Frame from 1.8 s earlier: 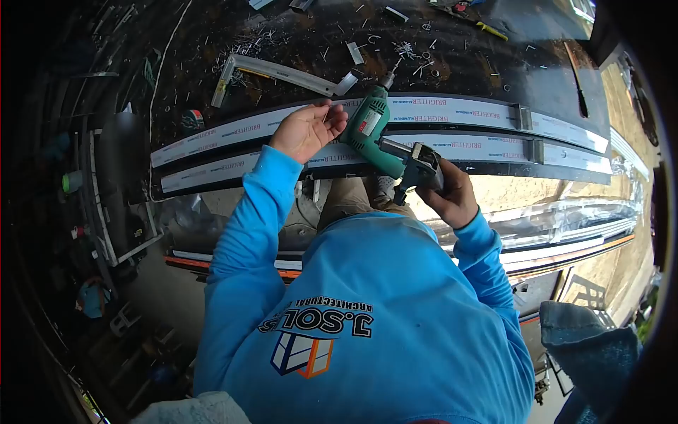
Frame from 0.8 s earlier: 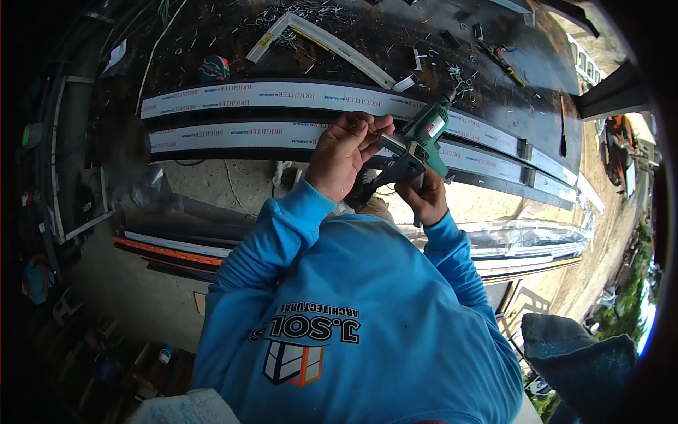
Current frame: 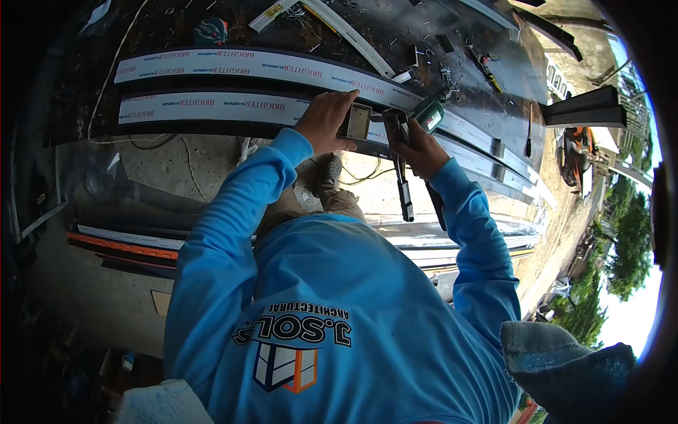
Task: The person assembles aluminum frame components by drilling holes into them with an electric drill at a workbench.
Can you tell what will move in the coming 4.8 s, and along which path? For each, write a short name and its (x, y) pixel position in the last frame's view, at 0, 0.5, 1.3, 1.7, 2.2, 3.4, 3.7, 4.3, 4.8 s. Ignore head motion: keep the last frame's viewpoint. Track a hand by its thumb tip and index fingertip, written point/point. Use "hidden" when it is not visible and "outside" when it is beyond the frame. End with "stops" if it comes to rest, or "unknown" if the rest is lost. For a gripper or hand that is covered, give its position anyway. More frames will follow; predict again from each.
hand rivet gun: (400, 154) (392, 147) (391, 141) (403, 142) (401, 140) (395, 161) (381, 155) (381, 151) (441, 184)
left hand: (353, 135)/(362, 92) (348, 138)/(359, 92) (350, 138)/(359, 91) (348, 136)/(357, 89) (347, 135)/(358, 90) (428, 204)/(416, 199) (402, 200)/(400, 198) (414, 199)/(402, 192) (351, 135)/(363, 87)
right hand: (396, 145)/(399, 132) (379, 133)/(389, 116) (370, 119)/(379, 116) (372, 122)/(379, 104) (378, 124)/(384, 103) (373, 153)/(383, 148) (369, 146)/(381, 136) (370, 162)/(378, 145) (456, 210)/(451, 199)

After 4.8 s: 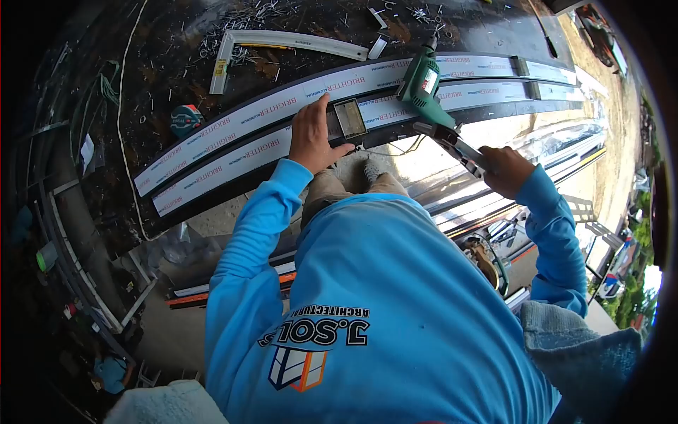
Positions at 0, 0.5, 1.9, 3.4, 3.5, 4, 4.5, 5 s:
hand rivet gun: (461, 152) (497, 82) (485, 82) stops
yellow-handled tin snips: outside outside outside outside outside outside outside (543, 39)
short rectangular aluminum tube piece: (350, 119) (349, 121) (347, 125) (317, 90) stops
small aluminum angle bracket: (377, 49) (377, 49) (377, 49) (377, 49) (377, 49) (377, 49) (327, 49) (369, 41)
left hand: (350, 143)/(330, 97) (350, 136)/(344, 97) (350, 140)/(345, 100) (326, 106)/(317, 59) (325, 108)/(309, 56) (366, 45)/(362, 38) (331, 46)/(324, 44) (379, 36)/(377, 34)
right hand: (486, 175)/(478, 162) (500, 99)/(504, 94) (410, 101)/(432, 61) (414, 103)/(449, 66) (433, 77)/(454, 47) (456, 4)/outside outside (555, 77)/(546, 60)

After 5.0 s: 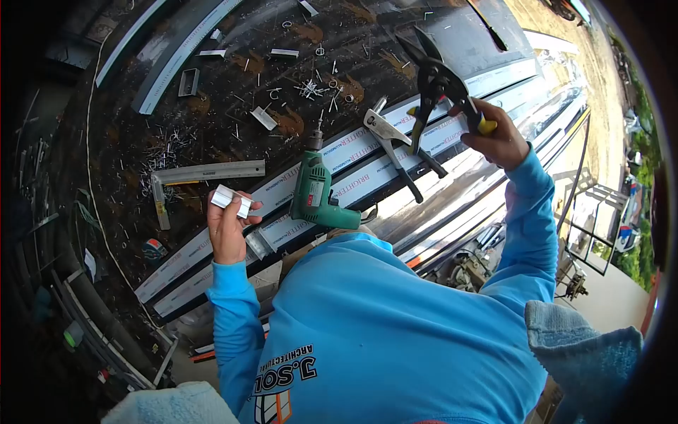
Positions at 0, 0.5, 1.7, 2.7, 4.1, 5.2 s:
yellow-handled tin snips: (443, 85) (360, 278) (312, 309) (322, 298) (377, 287) (389, 220)
small aluminum angle bracket: (231, 201) (297, 236) (279, 245) (299, 243) (354, 259) (254, 127)
left hand: (235, 196)/(235, 192) (302, 250)/(303, 244) (288, 265)/(293, 260) (309, 266)/(308, 262) (354, 286)/(354, 274) (251, 118)/(247, 115)
right hand: (466, 141)/(453, 115) (371, 296)/(363, 272) (336, 297)/(337, 273) (339, 287)/(344, 276) (365, 284)/(373, 277) (390, 248)/(394, 225)

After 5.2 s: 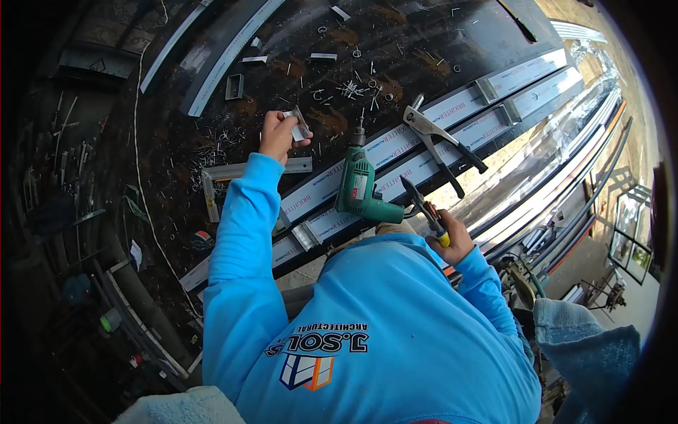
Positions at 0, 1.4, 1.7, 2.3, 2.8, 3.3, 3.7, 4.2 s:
yellow-handled tin snips: (427, 210) (378, 253) (384, 252) (392, 259) (397, 257) (444, 229) (464, 67) (432, 51)
small aluminum angle bracket: (300, 126) (266, 147) stops
small aluminum angle bracket: hidden (327, 235) (336, 239) (360, 252) (372, 252) (375, 251) (263, 219) (265, 224)
left hand: (296, 117)/(292, 115) (333, 257)/(336, 251) (342, 261)/(346, 255) (367, 272)/(369, 268) (377, 269)/(378, 264) (372, 267)/(377, 259) (266, 228)/(250, 219) (270, 229)/(253, 218)
right hand: (430, 240)/(434, 219) (376, 287)/(383, 274) (381, 284)/(388, 272) (387, 288)/(395, 277) (390, 284)/(398, 273) (420, 267)/(430, 253) (467, 101)/(482, 83) (433, 59)/(434, 25)

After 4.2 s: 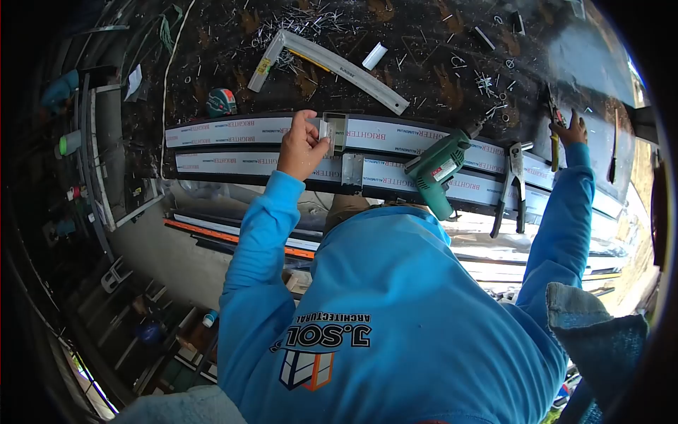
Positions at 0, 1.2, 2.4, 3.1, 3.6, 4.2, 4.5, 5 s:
green electric drill: (439, 170) (439, 170) (356, 190) (318, 169) (320, 171) (317, 169) (317, 169) (301, 158)
left hand: (326, 140)/(315, 116) (322, 148)/(330, 117) (328, 148)/(329, 123) stops
right hand: (553, 126)/(575, 109) (333, 162)/(327, 133) (339, 240)/(385, 153) (315, 204)/(334, 144) (315, 209)/(335, 148) (309, 207)/(335, 145) (313, 208)/(335, 144) (291, 201)/(313, 127)

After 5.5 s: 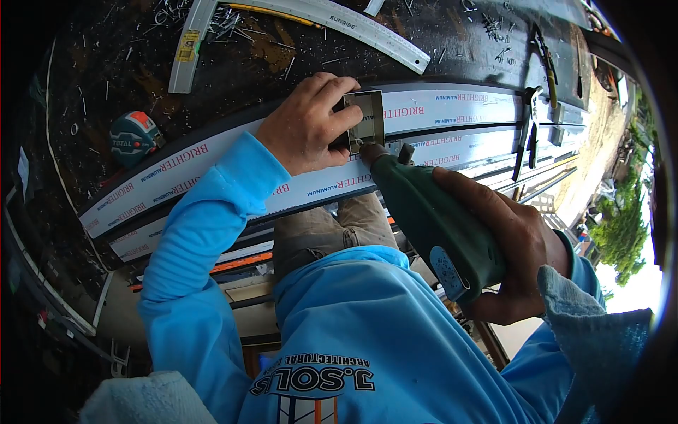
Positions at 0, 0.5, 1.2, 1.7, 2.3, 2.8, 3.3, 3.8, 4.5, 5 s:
hand rivet gun: (528, 128) (528, 128) (528, 128) (528, 128) (528, 128) (528, 128) (528, 128) (528, 128) (549, 132) (576, 163)
green electric drill: (434, 220) (424, 218) (425, 221) (421, 223) (421, 217) (431, 208) (415, 193) (485, 152) (491, 166) (491, 166)
short rectangular aluminum tube piece: (364, 120) (365, 112) (370, 106) (367, 108) (365, 107) (372, 111) (374, 110) (430, 139) (578, 185) (625, 212)
left hand: (339, 143)/(351, 117) (342, 147)/(351, 117) (341, 148)/(353, 117) (339, 150)/(353, 118) (339, 148)/(351, 118) (340, 151)/(352, 118) (338, 153)/(355, 120) (340, 150)/(372, 100) (508, 60)/(504, 60) (621, 148)/(620, 144)
right hand: (469, 283)/(452, 171) (456, 268)/(434, 166) (443, 258)/(426, 158) (441, 261)/(421, 162) (457, 251)/(426, 164) (464, 256)/(432, 161) (455, 243)/(425, 149) (475, 202)/(524, 128) (549, 165)/(551, 160) (584, 173)/(576, 156)

